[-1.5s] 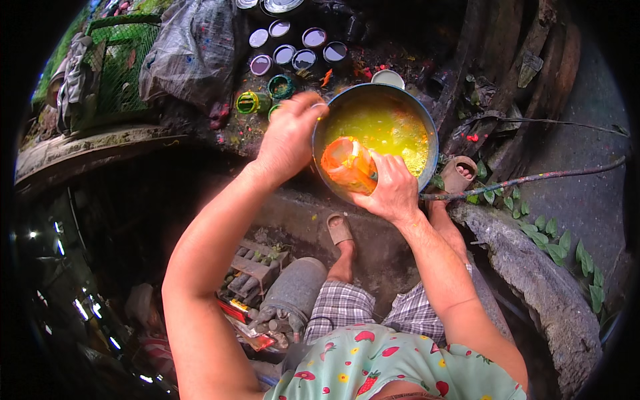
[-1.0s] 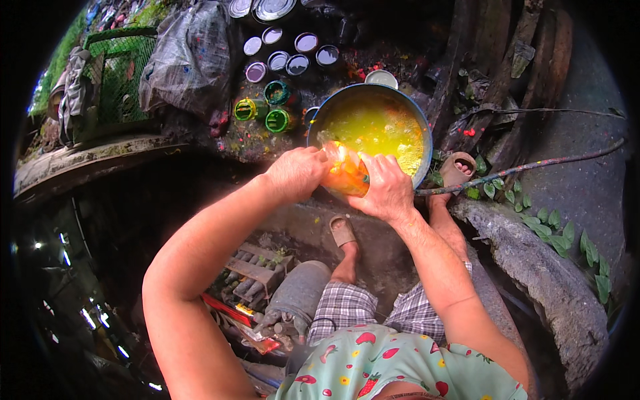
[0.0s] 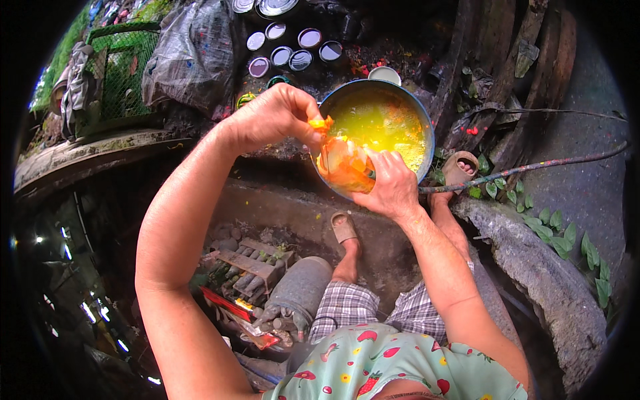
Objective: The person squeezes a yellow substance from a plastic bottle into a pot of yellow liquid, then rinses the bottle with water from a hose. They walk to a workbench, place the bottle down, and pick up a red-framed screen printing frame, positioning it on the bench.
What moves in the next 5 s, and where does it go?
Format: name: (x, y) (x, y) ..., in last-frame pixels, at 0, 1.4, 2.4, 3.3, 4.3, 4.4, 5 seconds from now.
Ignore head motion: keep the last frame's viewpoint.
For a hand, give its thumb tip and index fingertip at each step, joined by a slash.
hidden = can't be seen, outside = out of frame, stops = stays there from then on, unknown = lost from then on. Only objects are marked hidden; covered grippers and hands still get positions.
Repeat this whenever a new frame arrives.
clear plastic bottle with orange-yellow paint: (347, 166) (366, 159) (338, 165) (317, 130) (316, 159) (321, 164) (356, 144)
paint-stained water hose: (528, 167) (531, 173) (543, 173) (544, 189) (548, 186) (563, 188) (563, 178)
left hand: (320, 143)/(320, 132) (362, 150)/(359, 144) (333, 164)/(324, 160) (318, 128)/(315, 126) (314, 141)/(305, 123) (319, 138)/(309, 124) (360, 91)/(342, 91)
right hand: (354, 189)/(369, 151) (360, 178)/(383, 146) (349, 174)/(365, 138) (322, 120)/(332, 119) (309, 74)/(325, 78) (319, 53)/(336, 57) outside/(271, 23)

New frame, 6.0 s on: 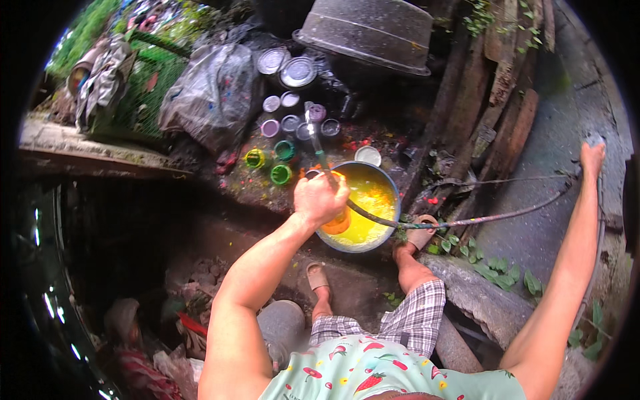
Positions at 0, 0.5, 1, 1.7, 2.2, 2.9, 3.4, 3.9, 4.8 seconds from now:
clear plastic bottle with orange-yellow paint: (335, 218) (339, 219) (338, 222) (324, 211) (350, 216) (354, 215) (350, 215) (345, 218) (348, 213)
paint-stained water hose: (455, 223) (454, 226) (448, 226) (485, 232) (476, 219) (473, 232) (469, 233) (467, 228) (469, 222)
left hand: (343, 184)/(335, 186) (347, 191)/(340, 195) (347, 195)/(338, 199) (310, 176)/(311, 193) (347, 200)/(346, 204) (344, 198)/(340, 200) (347, 200)/(344, 201) (348, 196)/(348, 196) (326, 179)/(325, 175)
right hand: (589, 142)/(600, 143) (585, 140)/(594, 139) (401, 151)/(396, 137) (337, 232)/(352, 200) (346, 239)/(367, 202) (353, 242)/(374, 208) (351, 241)/(366, 208) (350, 243)/(364, 208) (353, 238)/(367, 204)

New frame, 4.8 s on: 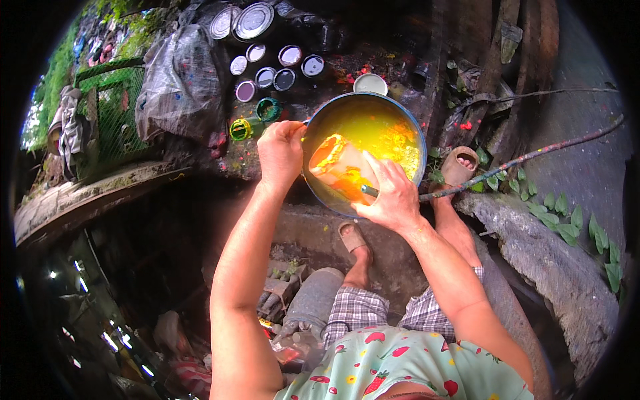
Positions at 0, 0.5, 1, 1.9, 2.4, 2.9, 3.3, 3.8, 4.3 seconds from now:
clear plastic bottle with orange-yellow paint: (344, 170) (347, 176) (349, 173) (364, 194) (377, 194) (359, 171) (346, 148) (332, 162) (332, 170)
paint-stained water hose: (522, 159) (519, 159) (516, 161) (547, 209) (554, 227) (553, 218) (554, 232) (560, 241) (557, 256)
left hand: (304, 132)/(303, 127) (333, 150)/(328, 146) (327, 158)/(328, 154) (342, 156)/(344, 154) (367, 142)/(368, 143) (354, 153)/(374, 147) (366, 169)/(322, 128) (345, 173)/(298, 145) (345, 178)/(300, 153)
right hand: (360, 202)/(368, 152) (365, 206)/(369, 157) (367, 203)/(369, 156) (366, 230)/(385, 175) (366, 223)/(388, 189) (364, 195)/(392, 161) (360, 217)/(353, 195) (353, 193)/(362, 191) (366, 217)/(375, 213)

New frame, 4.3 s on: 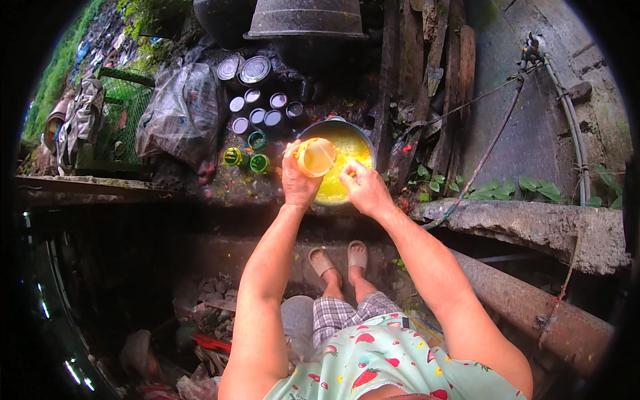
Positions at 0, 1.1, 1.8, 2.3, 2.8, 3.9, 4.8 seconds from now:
clear plastic bottle with orange-yellow paint: (316, 158) (278, 164) (331, 170) (340, 180) (349, 173) (344, 179) (341, 182)
paint-stained water hose: (474, 176) (469, 192) (465, 173) (471, 161) (460, 150) (459, 150) (451, 151)
left hand: (323, 167)/(298, 143) (291, 176)/(297, 157) (334, 173)/(311, 153) (321, 177)/(330, 161) (331, 168)/(333, 168) (301, 169)/(299, 167) (317, 168)/(321, 171)
right hand: (341, 178)/(345, 178) (327, 193)/(332, 195) (337, 204)/(358, 171) (352, 208)/(360, 169) (367, 186)/(352, 153) (367, 186)/(350, 160) (360, 188)/(342, 163)

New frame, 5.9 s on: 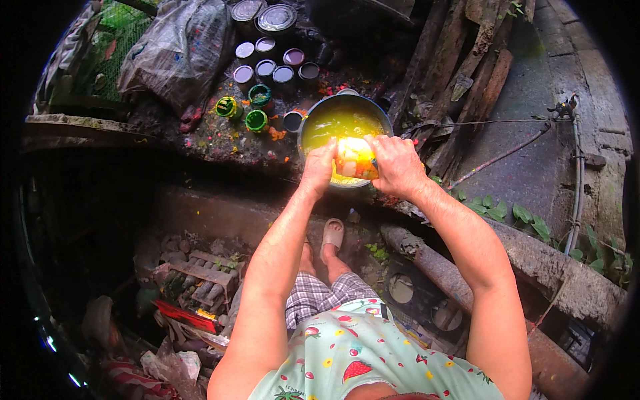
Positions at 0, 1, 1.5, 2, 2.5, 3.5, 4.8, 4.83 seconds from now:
clear plastic bottle with orange-yellow paint: (358, 158) (366, 157) (373, 151) (373, 148) (365, 147) (366, 157) (353, 145) (353, 146)
left hand: (332, 141)/(341, 144) (302, 137)/(305, 140) (348, 141)/(354, 141) (353, 151)/(351, 149) (343, 151)/(348, 144) (341, 155)/(346, 150) (358, 145)/(361, 144) (359, 146)/(361, 142)
right hand: (379, 174)/(371, 137) (381, 176)/(375, 136) (391, 171)/(388, 136) (395, 168)/(392, 136) (390, 163)/(382, 130) (389, 171)/(379, 138) (378, 167)/(368, 129) (377, 168)/(367, 130)

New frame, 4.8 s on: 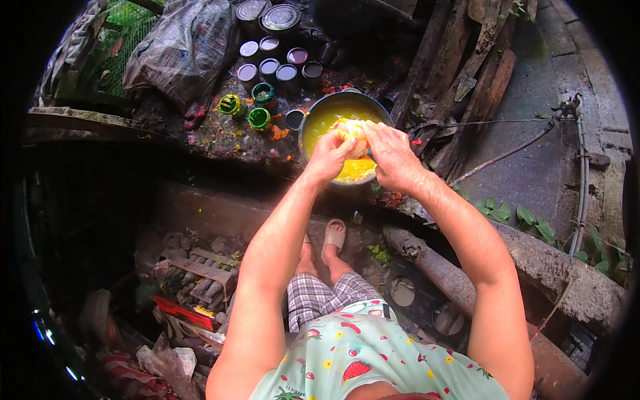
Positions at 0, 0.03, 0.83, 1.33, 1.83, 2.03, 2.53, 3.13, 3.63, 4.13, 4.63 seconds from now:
clear plastic bottle with orange-yellow paint: (353, 137) (352, 138) (349, 113) (363, 135) (369, 121) (363, 121) (363, 135) (356, 141) (350, 132) (355, 148) (336, 136)
paint-stained water hose: (487, 164) (487, 164) (488, 160) (487, 163) (492, 168) (491, 167) (488, 169) (487, 164) (483, 159) (492, 151) (505, 148)
left hand: (357, 137)/(361, 136) (359, 137)/(361, 134) (367, 139)/(360, 138) (370, 150)/(370, 144) (366, 142)/(362, 131) (367, 141)/(364, 130) (363, 144)/(357, 137) (361, 138)/(355, 145) (364, 142)/(354, 151) (362, 152)/(346, 151) (337, 148)/(329, 149)
right hand: (378, 160)/(367, 121) (376, 160)/(366, 121) (373, 149)/(374, 123) (369, 147)/(369, 122) (374, 147)/(370, 123) (372, 146)/(368, 119) (367, 148)/(361, 127) (364, 142)/(375, 139) (366, 135)/(376, 133) (389, 97)/(397, 102) (422, 80)/(438, 86)

